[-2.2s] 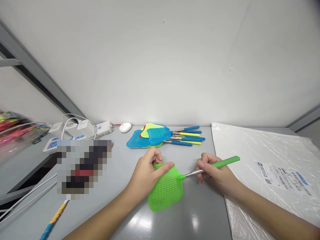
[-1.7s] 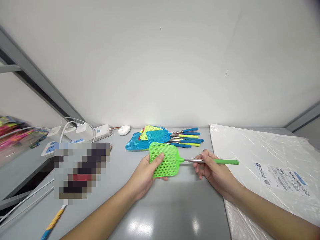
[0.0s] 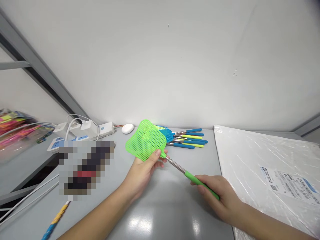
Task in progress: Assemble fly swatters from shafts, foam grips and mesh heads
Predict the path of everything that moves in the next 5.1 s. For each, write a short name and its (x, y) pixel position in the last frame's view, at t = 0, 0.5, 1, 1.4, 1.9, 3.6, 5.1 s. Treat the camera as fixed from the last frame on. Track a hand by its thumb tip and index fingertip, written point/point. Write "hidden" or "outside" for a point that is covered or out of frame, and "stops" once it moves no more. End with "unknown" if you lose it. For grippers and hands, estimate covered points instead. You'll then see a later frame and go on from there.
green telescopic fly swatter: (159, 149) (158, 149) (168, 159) (168, 163) (164, 164) (162, 178) (123, 179)
left hand: (160, 150)/(163, 148) (162, 152)/(164, 151) (175, 162)/(178, 178) (175, 165)/(175, 187) (170, 163)/(169, 185) unknown
right hand: (198, 188)/(191, 187) (196, 180)/(188, 188) (188, 181)/(188, 193) (189, 182)/(192, 197) (194, 181)/(200, 187) (188, 181)/(190, 184) (190, 182)/(193, 183)

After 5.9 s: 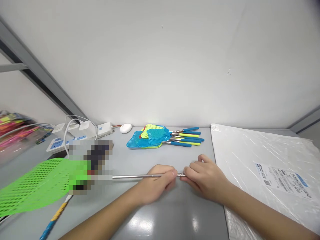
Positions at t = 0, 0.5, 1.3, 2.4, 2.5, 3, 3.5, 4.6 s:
green telescopic fly swatter: (120, 177) (116, 157) (112, 148) (118, 154) (125, 161) (132, 160) (125, 153) (113, 150)
left hand: (175, 169)/(166, 187) (153, 149)/(149, 167) (131, 138)/(132, 157) (149, 145)/(142, 162) (158, 151)/(151, 169) (158, 151)/(150, 169) (148, 143)/(143, 161) (138, 143)/(136, 160)
right hand: (185, 176)/(191, 176) (196, 156)/(197, 154) (203, 154)/(212, 158) (202, 153)/(209, 157) (198, 160)/(204, 162) (196, 163)/(205, 165) (200, 157)/(209, 160) (203, 156)/(207, 161)

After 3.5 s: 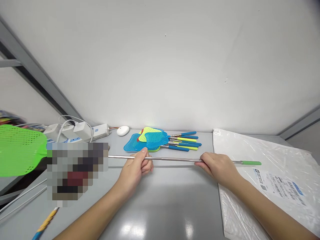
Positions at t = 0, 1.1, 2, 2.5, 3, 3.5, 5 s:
green telescopic fly swatter: (122, 157) (111, 153) (112, 156) (116, 166) (114, 158) (121, 166) (151, 165)
left hand: (146, 148)/(141, 167) (137, 147)/(134, 165) (140, 149)/(138, 170) (157, 158)/(156, 177) (130, 147)/(137, 165) (151, 156)/(153, 175) (146, 157)/(152, 173)
right hand: (198, 162)/(207, 165) (201, 162)/(205, 167) (202, 160)/(210, 165) (195, 167)/(206, 172) (207, 158)/(217, 161) (198, 168)/(212, 171) (196, 178)/(202, 186)

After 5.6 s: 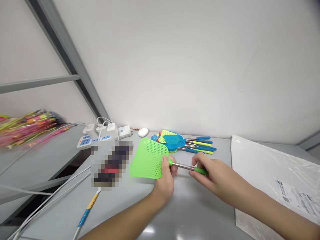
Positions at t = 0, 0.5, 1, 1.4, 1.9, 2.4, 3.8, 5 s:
green telescopic fly swatter: (160, 161) (164, 159) (185, 134) (179, 137) (177, 144) stops
left hand: (165, 154)/(172, 171) (170, 154)/(178, 165) (171, 152)/(176, 145) (170, 149)/(168, 144) (184, 163)/(182, 146) (193, 177)/(192, 162) (185, 209)/(182, 185) (196, 194)/(193, 181)
right hand: (193, 171)/(196, 171) (197, 169)/(205, 179) (204, 136)/(203, 139) (195, 139)/(193, 138) (187, 158)/(184, 142) (196, 173)/(194, 152) unknown

